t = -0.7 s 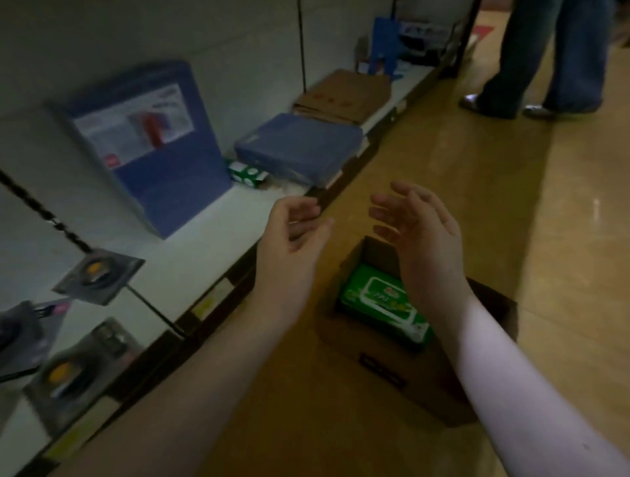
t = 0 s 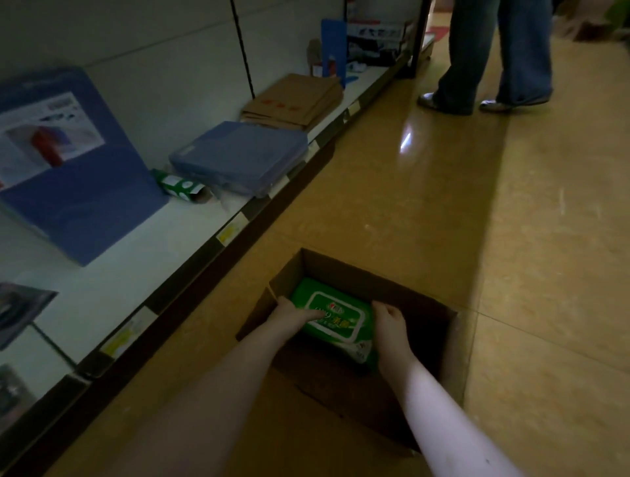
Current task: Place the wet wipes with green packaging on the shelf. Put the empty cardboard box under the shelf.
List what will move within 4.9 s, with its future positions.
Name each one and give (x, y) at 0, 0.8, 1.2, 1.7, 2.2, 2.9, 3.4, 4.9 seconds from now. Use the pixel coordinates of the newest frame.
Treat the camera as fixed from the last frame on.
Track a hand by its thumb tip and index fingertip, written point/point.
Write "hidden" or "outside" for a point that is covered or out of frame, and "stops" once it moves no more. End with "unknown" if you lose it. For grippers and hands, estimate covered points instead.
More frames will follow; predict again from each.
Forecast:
green wet wipes pack: (334, 319) (343, 332) (337, 313) (157, 218) hidden hidden hidden hidden
left hand: (326, 309)/(283, 294) (327, 324)/(290, 312) (308, 292)/(287, 293) (68, 194)/(80, 200) unknown
right hand: (373, 301)/(371, 303) (378, 303)/(377, 324) (376, 299)/(388, 305) (240, 174)/(288, 166) unknown

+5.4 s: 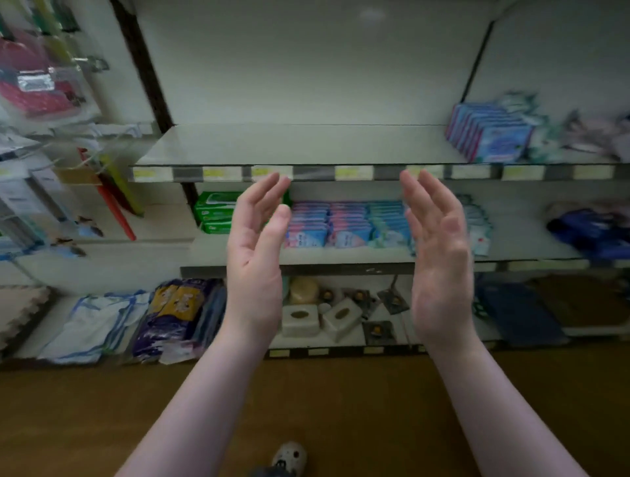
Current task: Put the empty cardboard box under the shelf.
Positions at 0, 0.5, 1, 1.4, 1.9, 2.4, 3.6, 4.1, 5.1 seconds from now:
open brown cardboard box: (498, 439) (498, 439) (498, 439) (498, 439) (498, 439) (498, 439) outside outside (529, 326)
left hand: (282, 209)/(286, 174) (531, 194)/(573, 176) outside outside (592, 369)/(591, 370) (511, 399)/(500, 383) outside outside (516, 305)/(500, 304)
right hand: (435, 209)/(412, 175) outside outside outside outside outside outside outside (586, 315)/(586, 312)

